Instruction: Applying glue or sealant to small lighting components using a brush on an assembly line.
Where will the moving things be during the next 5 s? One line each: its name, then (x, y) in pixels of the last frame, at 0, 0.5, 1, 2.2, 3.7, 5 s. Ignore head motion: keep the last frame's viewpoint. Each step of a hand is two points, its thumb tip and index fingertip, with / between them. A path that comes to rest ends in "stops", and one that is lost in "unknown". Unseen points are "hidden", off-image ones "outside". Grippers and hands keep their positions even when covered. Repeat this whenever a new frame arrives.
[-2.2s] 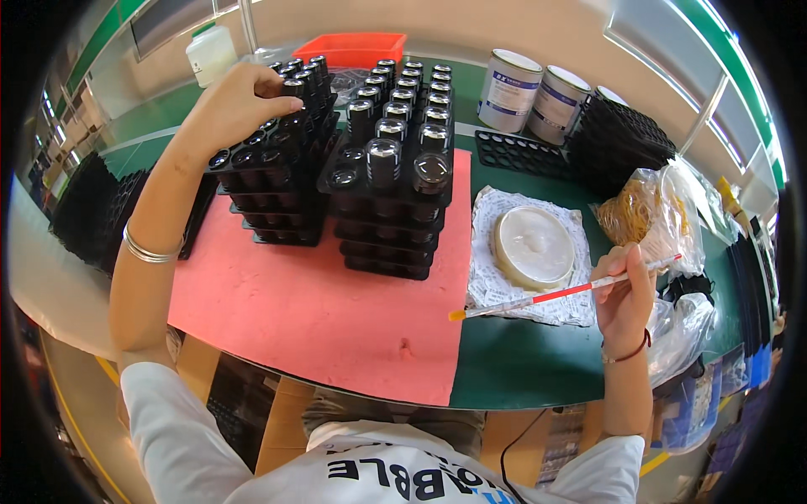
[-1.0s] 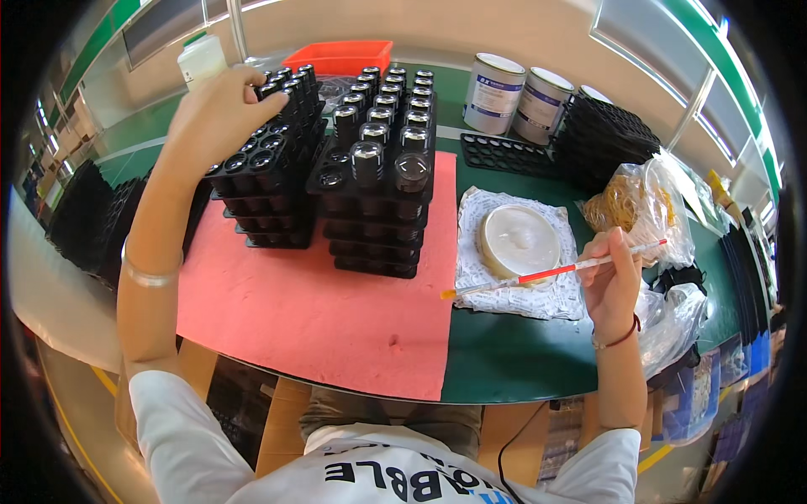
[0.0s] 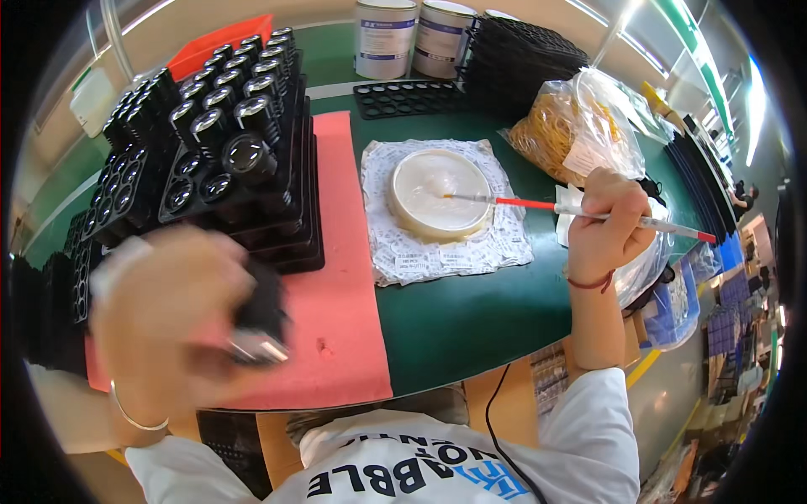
thin red and white brush: (574, 210) (530, 208) (527, 181) (506, 172) (473, 240) (478, 232)
black cylindrical lens housing: (258, 321) (346, 318) (349, 289) (345, 281) (354, 272) (355, 274)
left hand: (259, 299)/(242, 278) (334, 336)/(338, 303) (332, 309)/(329, 279) (326, 302)/(325, 277) (326, 292)/(330, 272) (327, 295)/(332, 273)
right hand: (637, 193)/(590, 206) (543, 189)/(533, 207) (606, 135)/(583, 167) (574, 139)/(556, 166) (565, 161)/(534, 201) (563, 156)/(535, 196)

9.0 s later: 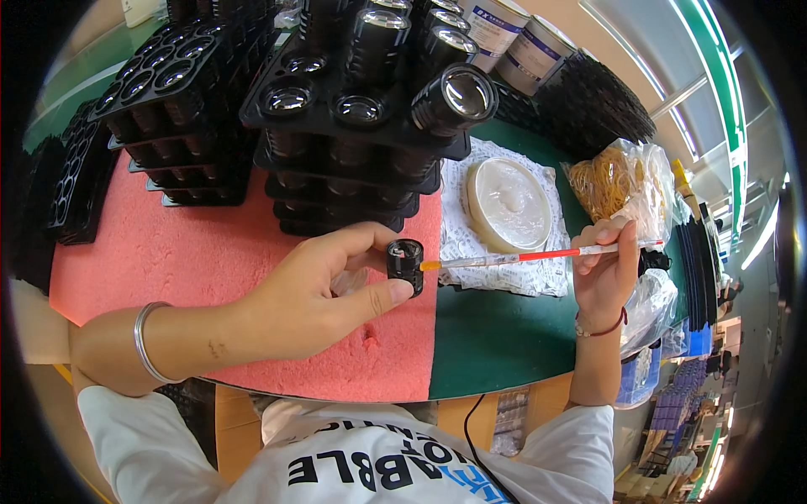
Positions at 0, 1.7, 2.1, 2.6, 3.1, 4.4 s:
thin red and white brush: hidden (539, 268) (537, 257) (563, 232) (577, 235) (616, 219)
black cylindrical lens housing: (405, 265) (407, 275) (407, 270) (409, 288) outside hidden
black cylindrical lens housing: (454, 101) (454, 101) (454, 101) (454, 101) (454, 101) (370, 85)
left hand: (401, 292)/(407, 264) (410, 307)/(408, 272) (404, 299)/(409, 268) (395, 319)/(413, 277) outside (408, 117)/(387, 60)

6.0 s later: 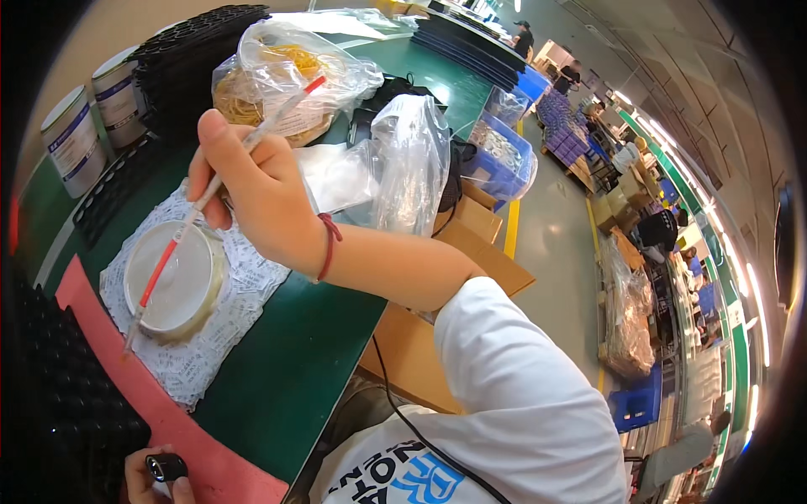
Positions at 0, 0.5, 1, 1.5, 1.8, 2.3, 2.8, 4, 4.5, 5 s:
thin red and white brush: (208, 195) (181, 292) (214, 313) (208, 317) (207, 317) (223, 318) (213, 320) (215, 293) (200, 291) (192, 292)
black cylindrical lens housing: (165, 467) (166, 456) (183, 412) (181, 411) (184, 407) (186, 405) (186, 406) hidden hidden hidden
left hand: (179, 473)/(159, 447) (174, 473)/(146, 441) (165, 469)/(156, 442) (162, 469)/(151, 439) (165, 466)/(151, 433) stops
right hand: (221, 109)/(203, 199) (223, 128)/(209, 185) (215, 219)/(225, 227) (213, 240)/(221, 242) (212, 244)/(222, 246) (219, 221)/(225, 236) (209, 227)/(219, 243) (221, 178)/(230, 202) (214, 175)/(222, 203) (215, 170)/(221, 199)

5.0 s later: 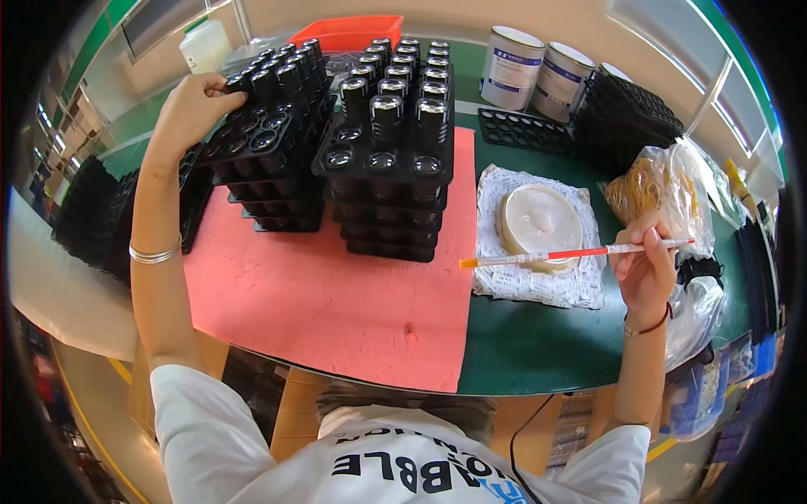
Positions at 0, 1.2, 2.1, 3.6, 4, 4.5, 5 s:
thin red and white brush: (575, 253) (651, 258) (623, 252) (564, 268) stops
black cylindrical lens housing: (356, 98) (300, 71) (433, 290) (445, 270) stops
left hand: (238, 97)/(218, 101) (313, 76)/(296, 53) (422, 313)/(430, 285) (441, 289)/(443, 275) stops
right hand: (654, 225)/(639, 238) (695, 244)/(662, 251) (680, 236)/(645, 256) (654, 242)/(631, 254) (650, 241)/(626, 252) stops

